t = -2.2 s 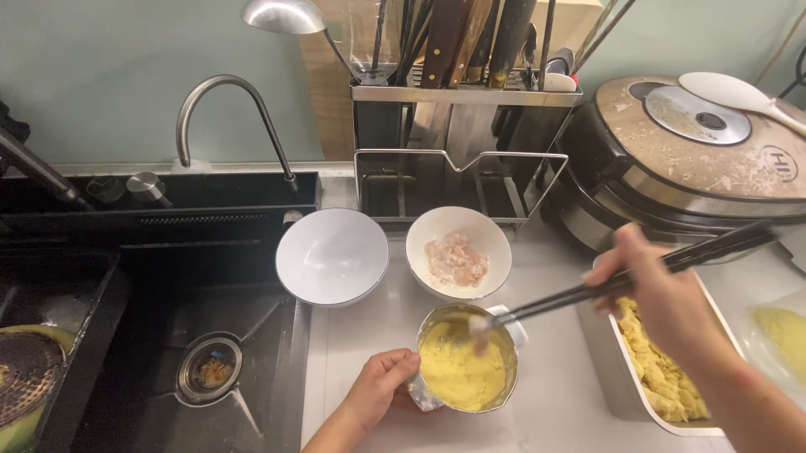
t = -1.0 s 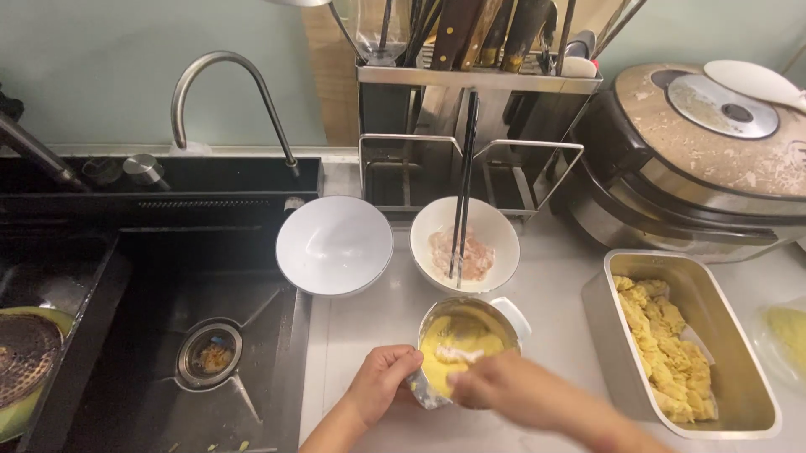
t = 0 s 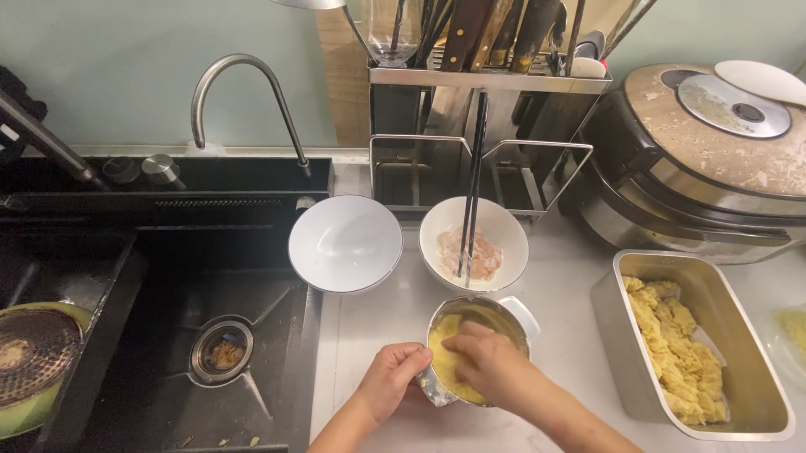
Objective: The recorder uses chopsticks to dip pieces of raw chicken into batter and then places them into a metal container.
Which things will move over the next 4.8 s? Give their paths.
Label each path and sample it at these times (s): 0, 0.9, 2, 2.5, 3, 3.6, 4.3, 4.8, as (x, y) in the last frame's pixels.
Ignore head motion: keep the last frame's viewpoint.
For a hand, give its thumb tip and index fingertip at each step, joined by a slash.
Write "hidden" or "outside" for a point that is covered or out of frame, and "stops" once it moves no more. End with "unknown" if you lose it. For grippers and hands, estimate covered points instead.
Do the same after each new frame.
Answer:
black chopsticks: (475, 187) (475, 187) (475, 187) (475, 187) (475, 187) (475, 187) (477, 194) (532, 249)
strip of raw chicken: hidden hidden hidden (449, 344) (463, 345) (660, 289) hidden hidden
left hand: (428, 352)/(434, 375) (427, 351)/(435, 374) (428, 355)/(434, 377) (431, 354)/(437, 376) (424, 354)/(438, 366) (410, 354)/(422, 360) (425, 352)/(436, 366) (429, 352)/(442, 368)
right hand: (462, 371)/(448, 344) (456, 366)/(446, 327) (456, 362)/(446, 344) (461, 357)/(447, 336) (460, 351)/(450, 349) (688, 282)/(665, 272) (468, 190)/(479, 199) (508, 247)/(511, 244)

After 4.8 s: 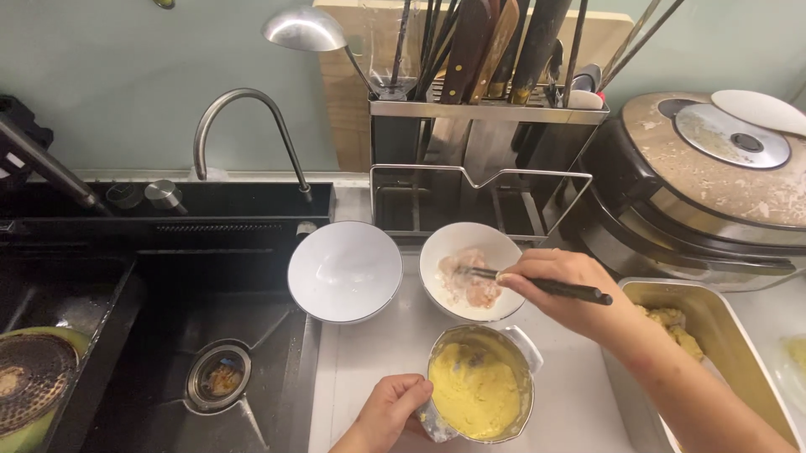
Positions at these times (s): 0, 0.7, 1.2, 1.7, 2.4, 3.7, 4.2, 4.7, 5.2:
black chopsticks: (529, 283) (543, 301) (562, 285) (518, 301) (575, 279) (535, 282) (565, 278) (646, 326) (590, 241)
strip of raw chicken: hidden hidden hidden hidden hidden (445, 282) (449, 259) (483, 356) (462, 388)
right hand: (504, 284)/(508, 279) (522, 291)/(514, 291) (585, 252)/(550, 274) (497, 310)/(489, 290) (601, 240)/(564, 273) (531, 254)/(511, 274) (616, 253)/(576, 272) (666, 275)/(631, 322) (589, 188)/(559, 247)

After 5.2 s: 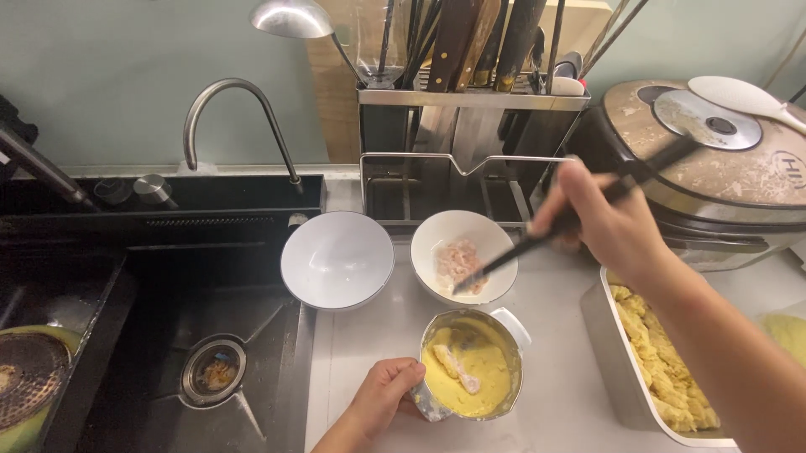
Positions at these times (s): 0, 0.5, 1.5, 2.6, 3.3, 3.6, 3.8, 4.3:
black chopsticks: (573, 216) (466, 203) stops
strip of raw chicken: (456, 369) (456, 369) (441, 360) (441, 366) (440, 373) hidden hidden hidden
right hand: (571, 165)/(545, 224) (465, 201)/(478, 209) (453, 374)/(438, 345) (454, 382)/(438, 352) (450, 384)/(432, 360) (450, 378)/(432, 353) (452, 374)/(439, 340) (452, 369)/(437, 343)

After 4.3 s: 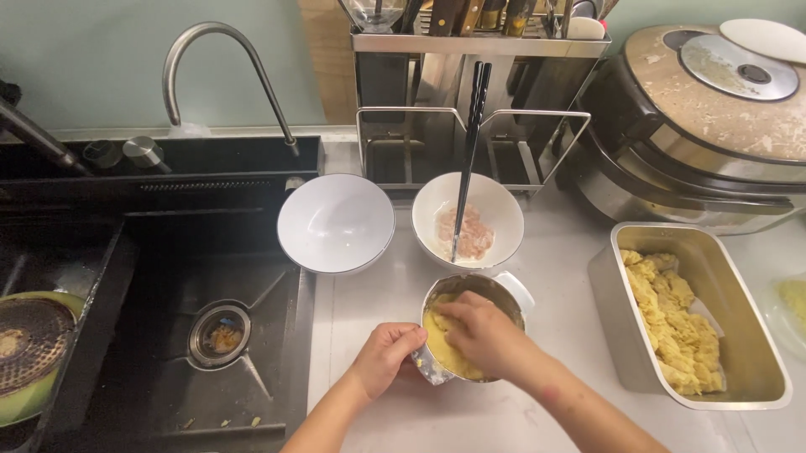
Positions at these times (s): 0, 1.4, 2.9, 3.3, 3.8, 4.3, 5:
black chopsticks: (469, 161) (469, 161) (558, 230) (569, 223) (554, 222) (543, 239) (536, 240)
metal cup of yellow coating: (472, 327) (455, 326) (473, 327) stops
left hand: (422, 332)/(431, 353) (406, 331)/(420, 337) (422, 332)/(438, 348) stops
right hand: (452, 334)/(437, 309) (690, 249)/(674, 259) (539, 210)/(527, 232) (558, 198)/(541, 220) (567, 189)/(542, 216) (528, 221)/(523, 234) (533, 215)/(515, 237)

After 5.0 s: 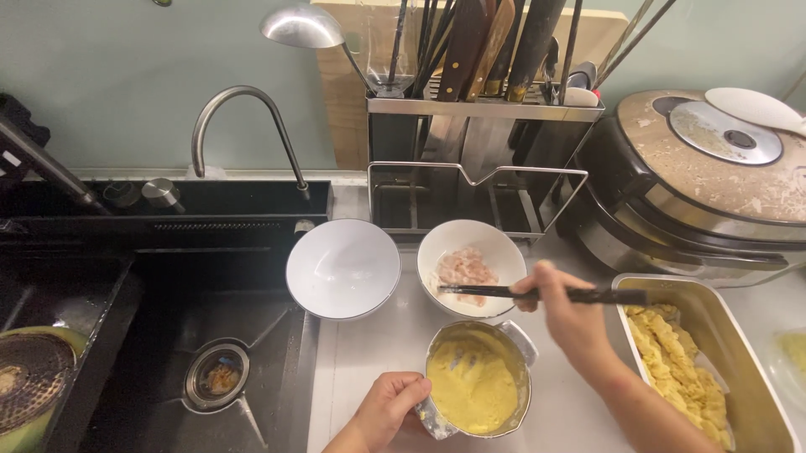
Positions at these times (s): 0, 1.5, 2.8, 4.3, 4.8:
black chopsticks: (542, 293) (554, 281) (587, 282) (476, 212) (476, 212)
strip of raw chicken: hidden (455, 287) (458, 376) (455, 364) hidden
right hand: (539, 270)/(522, 290) (541, 254)/(528, 271) (551, 289)/(553, 299) (459, 386)/(452, 351) (479, 409)/(458, 363)

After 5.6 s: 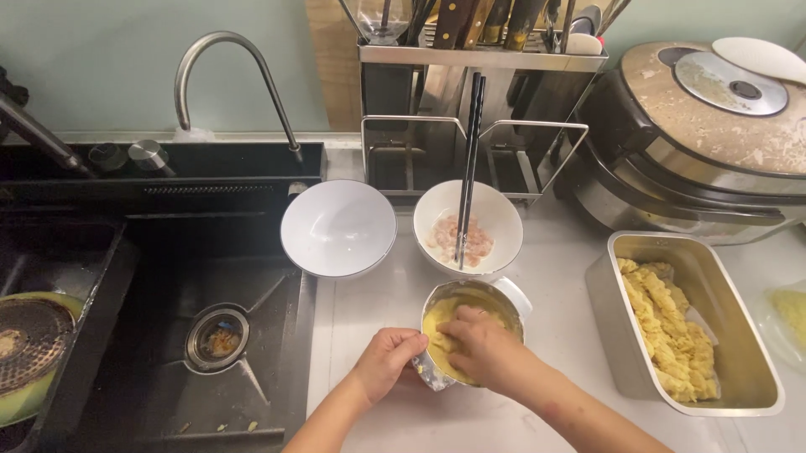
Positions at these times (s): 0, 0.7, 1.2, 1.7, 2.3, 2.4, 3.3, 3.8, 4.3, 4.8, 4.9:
metal cup of yellow coating: (471, 332) (474, 333) (472, 332) (473, 334) (473, 333) (473, 333) (464, 331) (450, 333) (457, 336) (472, 333) (475, 336)
strip of raw chicken: hidden hidden (442, 342) (445, 342) (449, 343) (452, 328) (455, 327) (688, 342) hidden hidden hidden
left hand: (425, 336)/(433, 360) (426, 336)/(433, 360) (424, 338)/(434, 357) (426, 337)/(431, 360) (427, 337)/(437, 359) (425, 337)/(434, 358) (415, 339)/(428, 351) (402, 339)/(413, 344) (410, 341)/(421, 346) (419, 339)/(430, 354) (422, 339)/(434, 352)
right hand: (456, 358)/(439, 328) (449, 356)/(437, 327) (450, 353)/(435, 326) (448, 352)/(436, 323) (457, 340)/(439, 325) (467, 325)/(448, 308) (461, 335)/(450, 312) (681, 319)/(681, 307) (604, 311)/(603, 307) (480, 211)/(485, 208) (471, 169)/(487, 162)

